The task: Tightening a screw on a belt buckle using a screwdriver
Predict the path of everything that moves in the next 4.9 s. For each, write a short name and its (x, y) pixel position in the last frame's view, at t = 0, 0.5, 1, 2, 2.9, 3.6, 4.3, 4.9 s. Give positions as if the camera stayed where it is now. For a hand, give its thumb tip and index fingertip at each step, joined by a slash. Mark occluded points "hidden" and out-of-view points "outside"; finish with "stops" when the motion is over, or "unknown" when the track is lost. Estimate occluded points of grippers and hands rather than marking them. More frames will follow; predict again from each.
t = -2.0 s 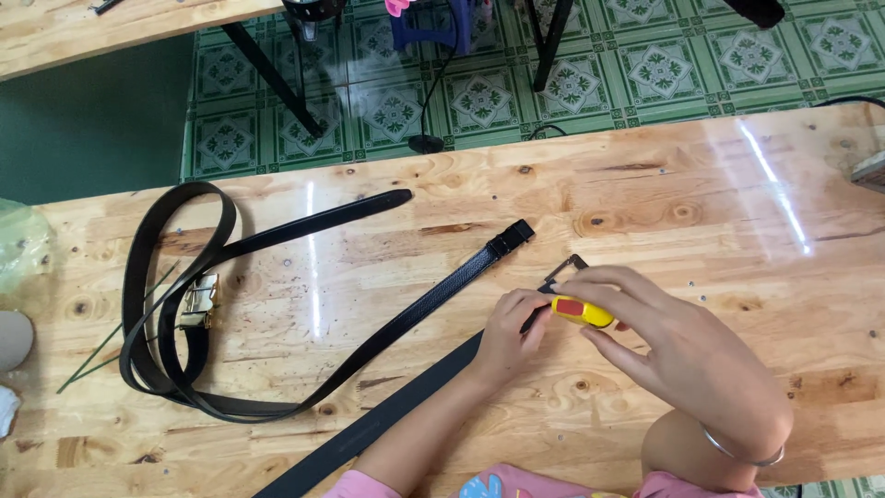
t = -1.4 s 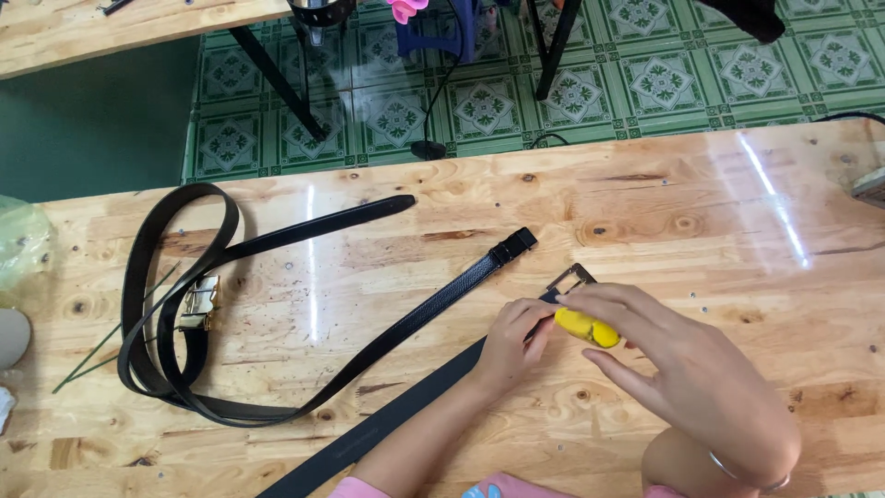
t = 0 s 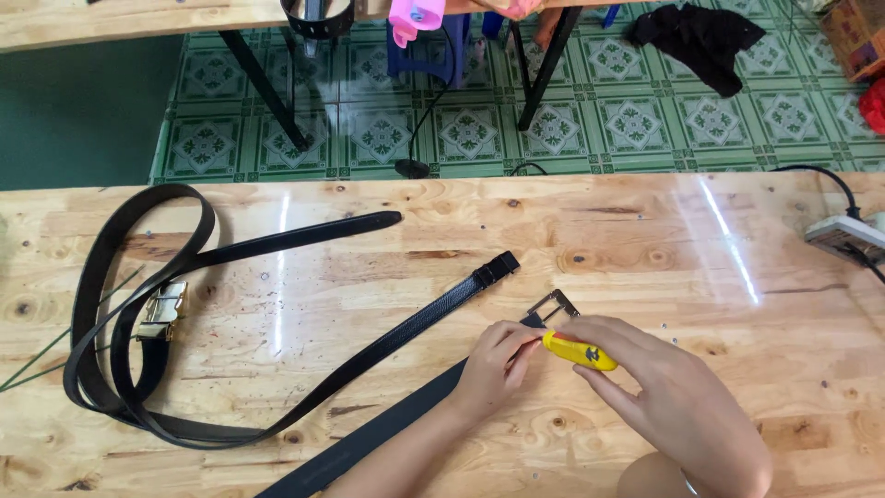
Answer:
yellow and red screwdriver: (571, 349) (563, 345) (564, 352) (559, 323) (553, 336) (564, 337) (531, 327) (562, 332)
right hand: (586, 371)/(562, 333) (568, 365)/(551, 334) (576, 375)/(549, 336) (531, 345)/(539, 314) (547, 330)/(525, 315) (524, 330)/(536, 321) (535, 331)/(541, 327) (536, 327)/(546, 314)

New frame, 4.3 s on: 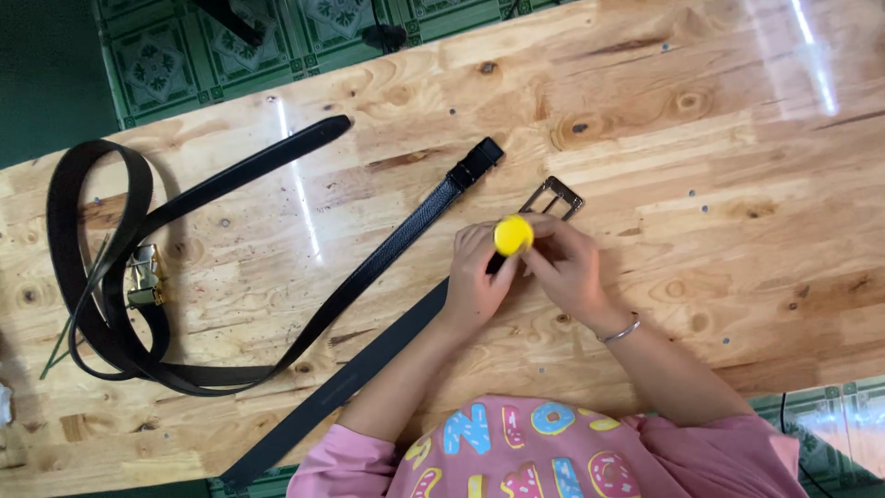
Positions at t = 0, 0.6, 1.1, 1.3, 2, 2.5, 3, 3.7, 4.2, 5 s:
yellow and red screwdriver: (512, 237) (545, 240) (556, 253) (543, 231) (548, 205) (550, 218) (504, 271) (559, 230) (551, 223) (531, 277)
left hand: (517, 244)/(516, 235) (523, 245)/(524, 227) (518, 249)/(528, 239) (515, 243)/(526, 233) (493, 236)/(500, 214) (523, 239)/(527, 230) (521, 253)/(531, 231) (522, 242)/(528, 234) (523, 241)/(528, 235) (520, 253)/(520, 245)
right hand: (516, 241)/(523, 234) (514, 239)/(524, 222) (513, 247)/(511, 226) (520, 240)/(519, 223) (529, 234)/(534, 226) (534, 235)/(545, 222) (522, 253)/(524, 243) (531, 241)/(540, 235) (532, 239)/(530, 230) (524, 272)/(535, 250)

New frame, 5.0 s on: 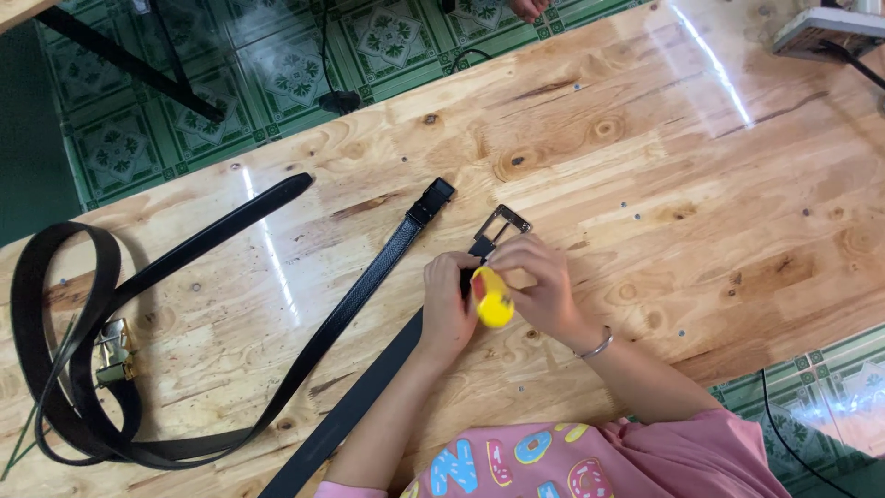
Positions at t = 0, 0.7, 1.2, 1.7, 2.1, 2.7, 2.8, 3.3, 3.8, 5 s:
yellow and red screwdriver: (489, 293) (492, 277) (515, 271) (500, 267) (501, 284) (497, 237) (501, 233) (501, 243) (491, 283) (516, 249)
left hand: (480, 276)/(479, 268) (482, 270)/(481, 263) (482, 271)/(485, 263) (480, 272)/(481, 265) (480, 273)/(484, 265) (480, 268)/(486, 248) (476, 267)/(483, 252) stops
right hand: (483, 289)/(490, 269) (479, 279)/(491, 266) (479, 273)/(489, 256) (481, 276)/(487, 260) (478, 280)/(488, 270) (485, 261)/(482, 249) (490, 258)/(489, 249) (491, 262)/(485, 254) (470, 278)/(470, 266) (477, 258)/(467, 258)

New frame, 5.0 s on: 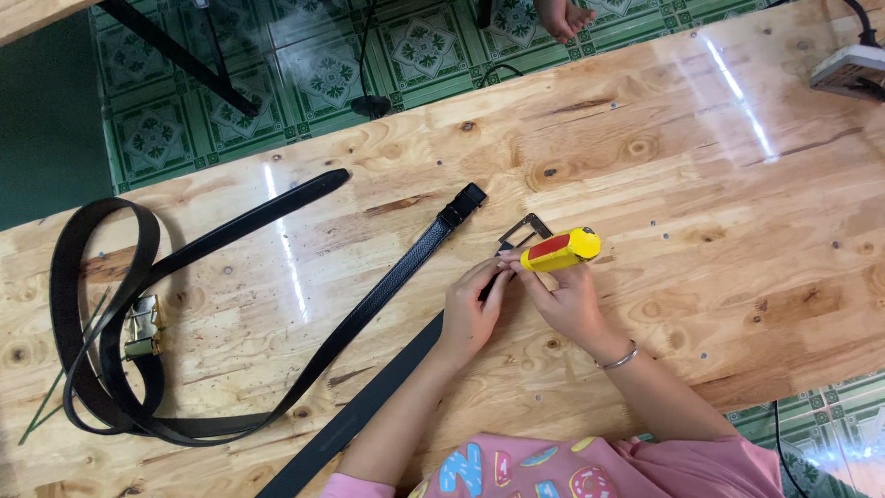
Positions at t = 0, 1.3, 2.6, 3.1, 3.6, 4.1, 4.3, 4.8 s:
yellow and red screwdriver: (550, 253) (502, 239) (543, 286) (538, 260) (539, 249) (542, 255) (539, 240) (534, 267)
right hand: (511, 260)/(501, 259) (548, 349)/(545, 312) (503, 278)/(510, 271) (489, 274)/(506, 267) (491, 260)/(505, 260) (518, 272)/(539, 258) (526, 263)/(528, 254) (504, 273)/(518, 259)

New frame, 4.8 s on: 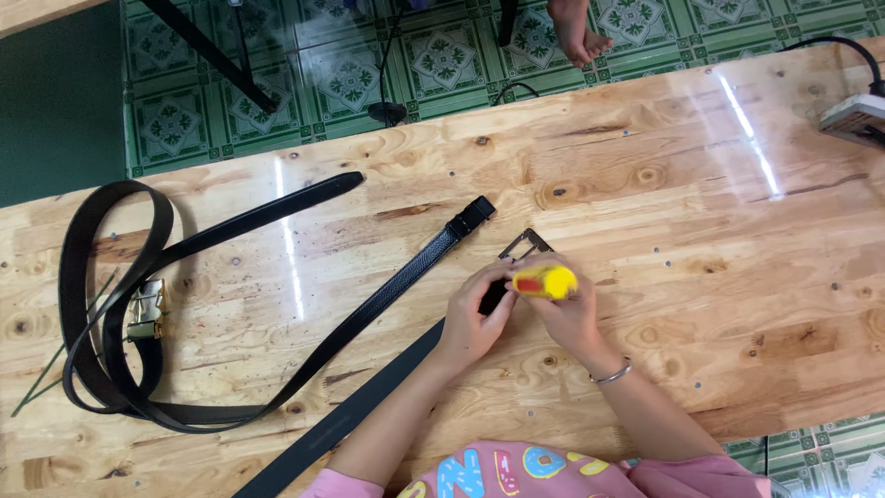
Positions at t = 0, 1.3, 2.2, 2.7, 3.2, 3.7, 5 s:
yellow and red screwdriver: (536, 282) (545, 264) (546, 269) (509, 267) (527, 284) (523, 288) (535, 267)
right hand: (507, 286)/(521, 273) (516, 273)/(503, 267) (513, 273)/(504, 270) (510, 282)/(509, 274) (505, 283)/(516, 277) (509, 288)/(521, 281) (513, 286)/(524, 268)

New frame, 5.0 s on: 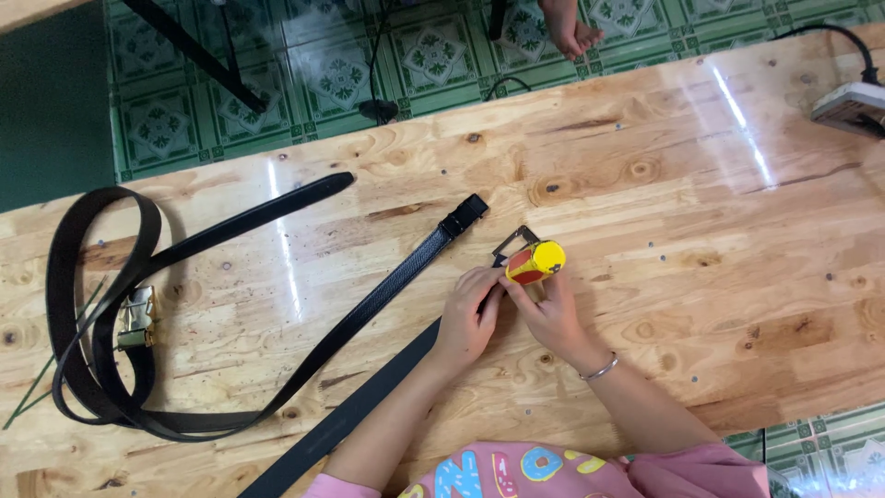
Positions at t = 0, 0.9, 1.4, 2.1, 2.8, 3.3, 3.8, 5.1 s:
yellow and red screwdriver: (530, 264) (529, 273) (513, 265) (538, 275) (550, 287) (539, 280) (511, 267) (523, 273)
right hand: (508, 284)/(518, 266) (495, 284)/(513, 266) (494, 291)/(505, 275) (486, 272)/(483, 277) (507, 284)/(538, 274) (500, 287)/(516, 271) (501, 279)/(509, 284) (511, 286)/(525, 283)

